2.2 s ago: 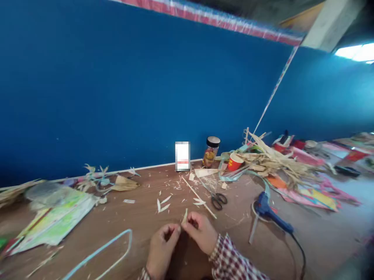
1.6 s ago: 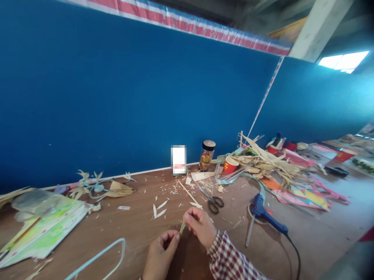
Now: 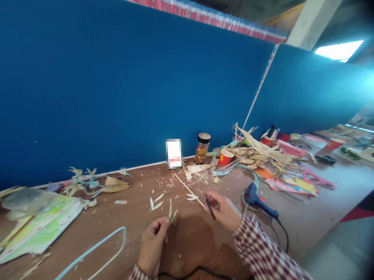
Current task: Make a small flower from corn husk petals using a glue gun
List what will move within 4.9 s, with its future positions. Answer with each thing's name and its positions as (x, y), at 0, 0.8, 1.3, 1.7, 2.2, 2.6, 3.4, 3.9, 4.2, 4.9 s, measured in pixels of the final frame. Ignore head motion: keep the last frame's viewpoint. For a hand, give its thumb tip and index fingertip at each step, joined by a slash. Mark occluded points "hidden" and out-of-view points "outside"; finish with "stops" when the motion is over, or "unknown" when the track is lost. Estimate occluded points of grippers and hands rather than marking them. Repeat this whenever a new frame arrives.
black-handled scissors: (209, 205) (177, 237) (176, 236) (176, 235) (176, 236) (175, 234) stops
small pale green corn husk piece: (171, 215) (162, 213) (164, 212) stops
left hand: (169, 219)/(170, 222) (162, 217)/(163, 220) (164, 217)/(165, 220) stops
right hand: (205, 208)/(202, 196) (178, 253)/(177, 239) (176, 251)/(174, 236) (176, 250)/(173, 238) (178, 248)/(173, 238) (177, 247)/(174, 235) (178, 246)/(173, 236) (176, 247)/(173, 234) (176, 245)/(173, 234) (179, 244)/(173, 237)

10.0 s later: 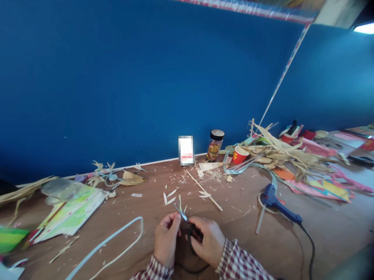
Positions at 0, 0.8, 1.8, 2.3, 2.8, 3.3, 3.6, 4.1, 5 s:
black-handled scissors: (189, 223) (195, 227) (216, 178) (218, 184) stops
small pale green corn husk piece: (181, 208) (183, 211) (179, 206) (180, 203) (187, 209) (189, 209) (189, 209) (192, 213) (186, 213)
left hand: (180, 214)/(182, 217) (181, 214)/(183, 217) (178, 210)/(179, 211) (181, 209)/(181, 209) (187, 216)/(187, 216) (188, 218)/(188, 219) (188, 217)/(188, 217) (190, 218)/(189, 211) (186, 216)/(186, 218)
right hand: (191, 236)/(188, 228) (194, 236)/(192, 232) (218, 185)/(219, 176) (222, 183)/(220, 183) (190, 215)/(188, 212) (213, 184)/(213, 185) (215, 182)/(219, 175) (195, 205)/(196, 209) (223, 188)/(224, 187)

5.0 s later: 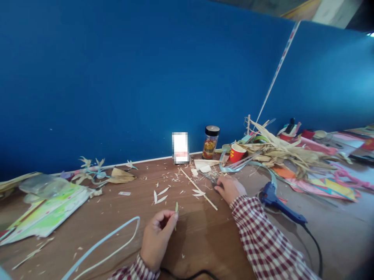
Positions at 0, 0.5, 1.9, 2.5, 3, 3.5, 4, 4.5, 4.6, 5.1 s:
black-handled scissors: (214, 182) (219, 180) (180, 220) (179, 220) (178, 219) (179, 219) (178, 219) (178, 216) (185, 206) (224, 178)
small pale green corn husk piece: (176, 212) (174, 212) (167, 212) (167, 213) (168, 212) (168, 212) (168, 212) (166, 212) (165, 212) (168, 210)
left hand: (176, 215)/(177, 217) (173, 212)/(174, 216) (167, 208)/(168, 212) (167, 209)/(168, 212) (167, 209)/(169, 214) (167, 208)/(169, 215) (167, 209)/(169, 215) (165, 207)/(167, 212) (165, 207)/(166, 211) (169, 209)/(170, 213)
right hand: (219, 186)/(220, 185) (221, 181)/(221, 185) (177, 237)/(182, 230) (177, 233)/(180, 231) (177, 231)/(180, 228) (178, 230)/(179, 229) (179, 228)/(178, 228) (178, 234)/(179, 218) (186, 222)/(188, 205) (220, 183)/(226, 179)

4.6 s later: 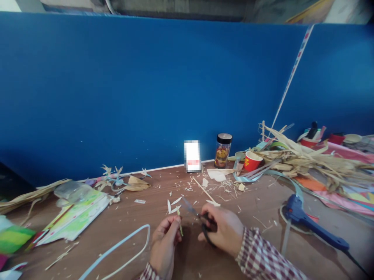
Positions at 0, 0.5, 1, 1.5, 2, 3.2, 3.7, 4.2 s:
black-handled scissors: (200, 218) (240, 188) (236, 195) stops
small pale green corn husk piece: (180, 223) (183, 221) (182, 221) (182, 221) (192, 223) (186, 224) (189, 219) (194, 225)
left hand: (180, 218)/(181, 222) (184, 220)/(184, 224) (185, 221)/(184, 225) (184, 220)/(185, 224) (193, 228)/(194, 231) (185, 221)/(185, 222) (176, 218)/(176, 214) (189, 231)/(195, 222)
right hand: (202, 236)/(203, 217) (236, 194)/(242, 189) (237, 199)/(242, 194) (238, 202)/(238, 197) (198, 226)/(197, 221) (195, 236)/(197, 222) (201, 222)/(201, 223) (199, 225)/(201, 228)

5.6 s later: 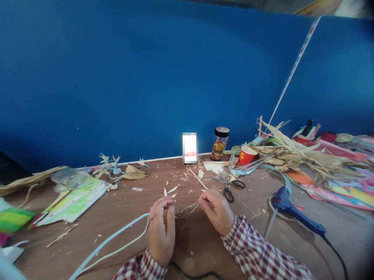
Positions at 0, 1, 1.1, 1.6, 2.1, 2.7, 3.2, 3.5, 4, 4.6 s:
small pale green corn husk piece: (188, 208) (193, 206) (191, 206) (193, 205) (191, 203) (191, 213) (186, 216) (188, 212) (192, 213) (192, 207)
left hand: (171, 210)/(174, 202) (186, 212)/(189, 216) (183, 210)/(186, 215) (186, 214)/(187, 218) (179, 209)/(182, 213) (190, 219)/(191, 215) (183, 211)/(183, 206) (187, 214)/(186, 209) (190, 218)/(189, 219) (186, 212)/(184, 213)
right hand: (202, 199)/(201, 205) (202, 197)/(202, 204) (201, 197)/(201, 205) (203, 195)/(204, 202) (203, 194)/(203, 202) (193, 213)/(193, 216) (190, 220)/(189, 214) (195, 211)/(194, 212) (196, 211)/(193, 211) (191, 211)/(193, 209)

